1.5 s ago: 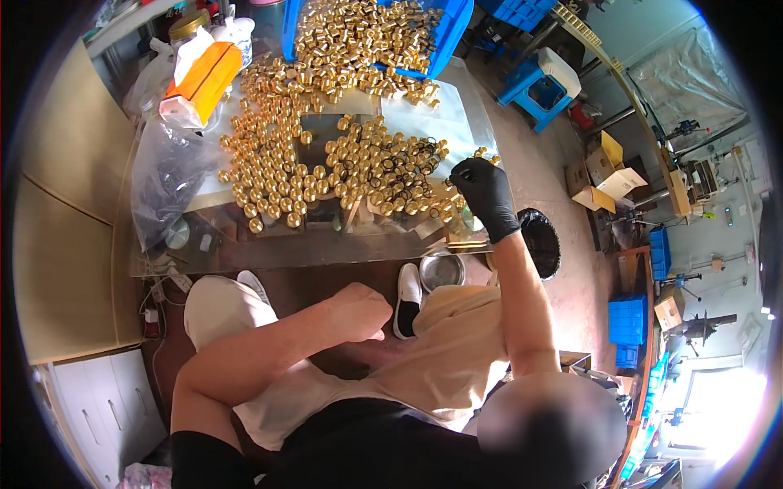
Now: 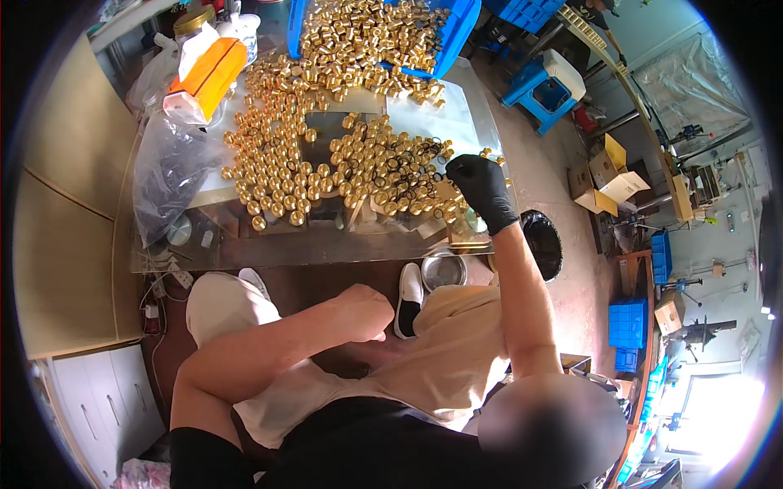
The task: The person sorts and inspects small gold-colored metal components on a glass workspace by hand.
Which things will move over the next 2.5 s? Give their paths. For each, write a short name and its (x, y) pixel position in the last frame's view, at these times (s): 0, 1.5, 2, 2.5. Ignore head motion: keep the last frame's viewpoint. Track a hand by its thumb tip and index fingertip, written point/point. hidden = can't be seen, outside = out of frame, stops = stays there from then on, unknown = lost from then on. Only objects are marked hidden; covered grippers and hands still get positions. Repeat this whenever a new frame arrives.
small gold metal cap: hidden (432, 168) (430, 166) (459, 176)
right hand: (451, 171)/(451, 166) (449, 177)/(454, 161) (432, 162)/(435, 161) (457, 167)/(460, 165)

